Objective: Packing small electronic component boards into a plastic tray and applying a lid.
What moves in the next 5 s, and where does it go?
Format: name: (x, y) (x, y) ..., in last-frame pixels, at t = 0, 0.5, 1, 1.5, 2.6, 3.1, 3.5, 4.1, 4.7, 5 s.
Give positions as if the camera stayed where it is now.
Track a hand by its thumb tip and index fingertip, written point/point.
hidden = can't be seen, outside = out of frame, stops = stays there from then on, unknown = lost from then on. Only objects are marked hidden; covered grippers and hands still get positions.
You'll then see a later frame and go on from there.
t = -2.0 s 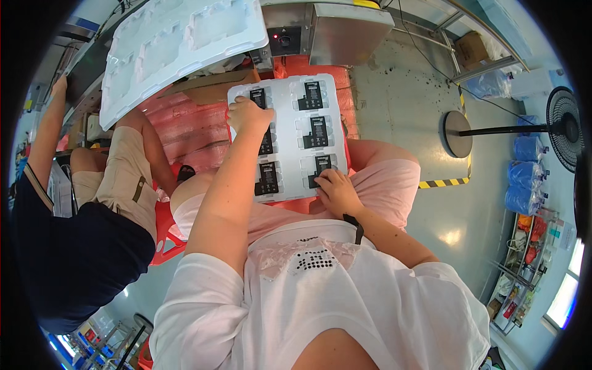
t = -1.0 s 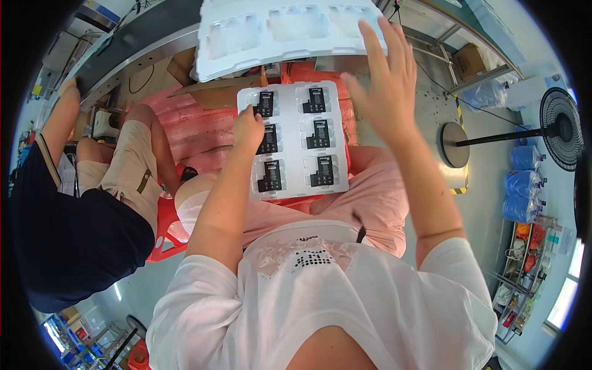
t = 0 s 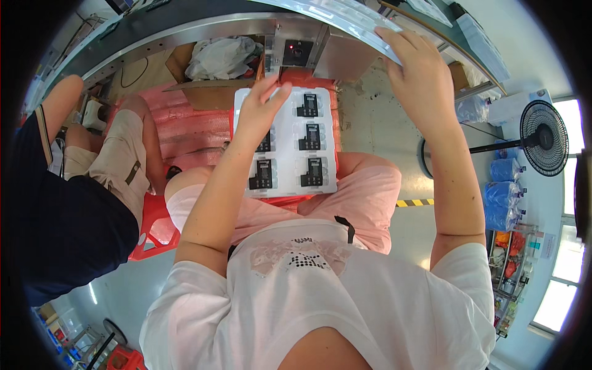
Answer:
white plastic tray: (342, 17) (258, 70) (270, 157) (281, 139) stops
black L-shaped component board: hidden hidden hidden outside outside (376, 3) (321, 117) (307, 106) stops
black L-shaped component board: hidden hidden (95, 40) (95, 40) (95, 40) outside outside (248, 95) (258, 108) (261, 107)
black L-shaped component board: hidden hidden hidden (117, 23) (117, 23) (117, 23) (117, 23) (117, 23) (117, 23) outside
left hand: (284, 88)/(272, 78) (172, 90)/(187, 80) (213, 146)/(221, 142) (234, 139)/(227, 144) outside outside outside (235, 96)/(233, 96) (257, 117)/(240, 112) (251, 49)/(245, 47)
right hand: (393, 60)/(383, 34) (335, 105)/(357, 64) (326, 153)/(325, 150) (323, 140)/(330, 135) outside/(365, 6) (393, 0)/outside (332, 113)/(331, 111) (307, 124)/(300, 112) outside outside

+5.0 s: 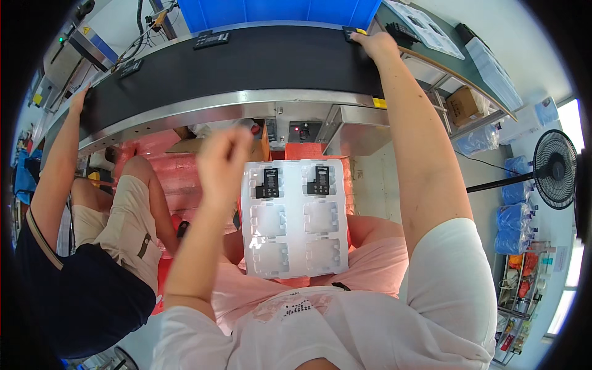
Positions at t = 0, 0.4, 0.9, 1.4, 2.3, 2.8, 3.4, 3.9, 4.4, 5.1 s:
black L-shaped component board: (352, 35) (364, 99) (320, 218) stops
black L-shaped component board: (211, 40) (245, 33) (262, 86) (269, 213) (270, 217) stops
black L-shaped component board: (130, 68) (130, 68) (130, 68) (130, 68) (286, 30) (349, 35) (410, 153) (320, 248) stops
black L-shaped component board: hidden hidden hidden hidden (189, 48) (189, 48) (224, 116) (270, 195) (271, 250) (268, 250)
left hand: (249, 137)/(241, 133) (236, 38)/(233, 21) (256, 76)/(245, 79) (261, 214)/(260, 216) (265, 224)/(249, 229) (273, 235)/(255, 215) (290, 30)/(282, 17) (261, 199)/(254, 191) (264, 254)/(257, 249) (263, 254)/(253, 247)
right hand: (353, 37)/(374, 39) (376, 90)/(371, 79) (323, 220)/(322, 204) (318, 223)/(316, 215) (323, 185)/(332, 187) (362, 31)/(375, 45) (421, 141)/(417, 128) (324, 248)/(321, 236) (319, 270)/(314, 257) (321, 259)/(317, 246)

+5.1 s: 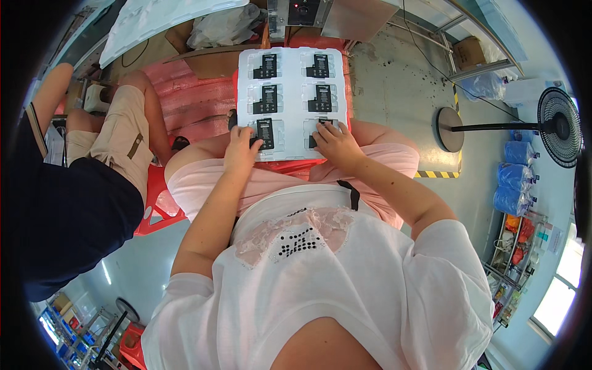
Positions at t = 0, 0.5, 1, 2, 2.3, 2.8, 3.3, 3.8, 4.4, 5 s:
white plastic tray: (162, 17) (162, 17) (162, 17) (374, 5) (316, 26) (263, 114) (294, 106) (295, 113) stops
black L-shaped component board: hidden hidden hidden hidden hidden hidden outside outside (330, 69) (316, 57)
black L-shaped component board: hidden hidden hidden hidden hidden hidden outside outside outside (257, 75)
left hand: (258, 141)/(249, 133) (265, 140)/(248, 114) (270, 135)/(252, 124) (257, 138)/(234, 129) (228, 83)/(236, 81) (194, 124)/(195, 118) (240, 114)/(235, 111) outside outside (254, 72)/(251, 73)
right hand: (320, 148)/(316, 132) (324, 145)/(318, 131) (332, 136)/(328, 124) (427, 28)/(415, 24) (333, 92)/(326, 75) (339, 110)/(318, 118) (408, 19)/(404, 27) outside (330, 61)/(325, 62) (314, 83)/(311, 71)

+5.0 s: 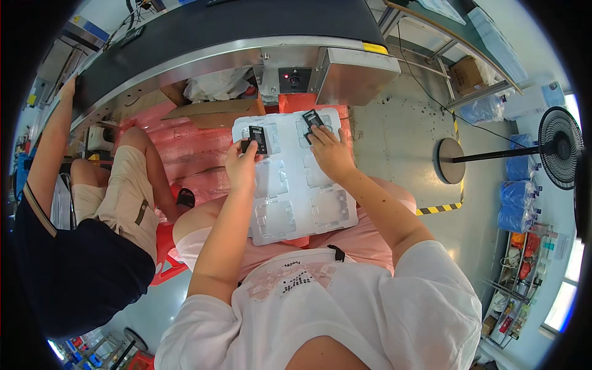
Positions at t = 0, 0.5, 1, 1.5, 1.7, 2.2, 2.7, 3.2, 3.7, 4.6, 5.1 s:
black L-shaped component board: (132, 36) (132, 36) (132, 36) outside outside (353, 150) (318, 175) stops
black L-shaped component board: (129, 21) (129, 21) (129, 21) (129, 21) (129, 21) (204, 47) (265, 81) (262, 174) (265, 171) stops
black L-shaped component board: hidden hidden (131, 35) (131, 35) (131, 35) (131, 35) (131, 35) hidden hidden (369, 18) (325, 211)
black L-shaped component board: hidden hidden hidden hidden (153, 35) (153, 35) (153, 35) (153, 35) (153, 35) (231, 123) (261, 157)
left hand: (252, 143)/(249, 141) (255, 146)/(249, 143) (253, 147)/(233, 133) (253, 147)/(239, 125) (252, 133)/(240, 118) outside (249, 78)/(239, 65) (259, 172)/(250, 167) (266, 175)/(248, 171) outside (246, 154)/(243, 150)
right hand: (312, 149)/(309, 136) (305, 132)/(316, 121) (337, 144)/(347, 145) outside/(373, 8) outside (372, 149)/(364, 135) (328, 172)/(323, 156) (322, 190)/(320, 176) (353, 100)/(349, 85) (383, 7)/(380, 3) (328, 205)/(325, 196)

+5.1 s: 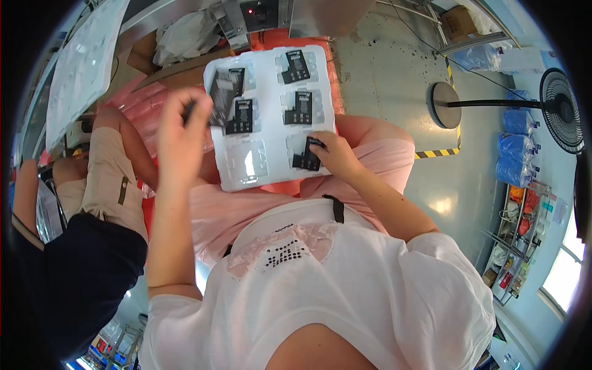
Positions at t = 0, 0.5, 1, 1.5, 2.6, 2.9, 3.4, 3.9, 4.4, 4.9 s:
white plastic tray: (83, 69) (83, 69) (83, 69) (83, 69) outside outside (451, 7) (518, 84) (561, 263) (299, 155)
black L-shaped component board: (218, 98) (244, 164) (248, 165) (252, 169) stops
left hand: (205, 101)/(202, 98) (244, 169)/(226, 154) (242, 144)/(225, 135) (247, 130)/(231, 129) (226, 105)/(224, 92) (229, 94)/(212, 83) (292, 71)/(274, 59) (296, 74)/(281, 63) (289, 67)/(265, 59) (210, 137)/(213, 133)
right hand: (311, 148)/(307, 138) (317, 163)/(309, 153) (306, 130)/(309, 123) (294, 105)/(314, 103) outside (427, 8)/(417, 5) (490, 109)/(482, 96) (495, 150)/(490, 135) (478, 184)/(471, 167) (380, 188)/(370, 172)

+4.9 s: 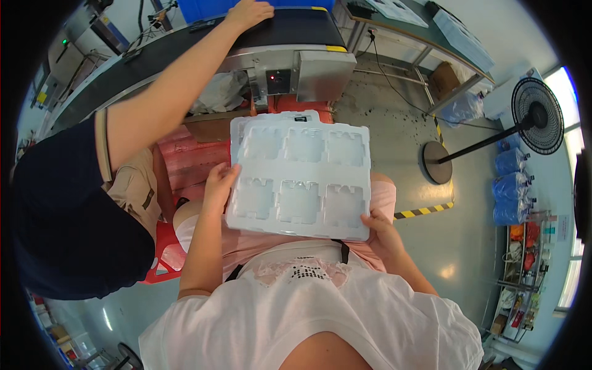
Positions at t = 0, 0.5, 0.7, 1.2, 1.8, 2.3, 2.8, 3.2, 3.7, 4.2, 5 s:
white plastic tray: (299, 176) (293, 158) (291, 154) (214, 94) (178, 125) (184, 137) (187, 139) (197, 154) (201, 164) (277, 167) (281, 163)
black L-shaped component board: (306, 191) (306, 191) (306, 191) (306, 191) (305, 188) (306, 186) (289, 196) (308, 185) (307, 187) hidden hidden
left hand: (235, 166)/(237, 166) (230, 208)/(231, 186) (217, 195)/(218, 173) (136, 142)/(143, 129) (137, 187)/(142, 180) (148, 194)/(150, 190) (150, 192)/(152, 189) (153, 203)/(156, 196) (159, 211)/(162, 207) (232, 179)/(229, 179) (242, 186)/(238, 182)
right hand: (365, 215)/(358, 205) (371, 202)/(363, 186) (397, 173)/(393, 142) (333, 120)/(311, 120) (308, 187)/(314, 187) (302, 187)/(309, 190) (291, 192)/(303, 192) (311, 184)/(318, 182) (311, 199)/(309, 189) (318, 168)/(321, 167) (320, 169)/(328, 162)

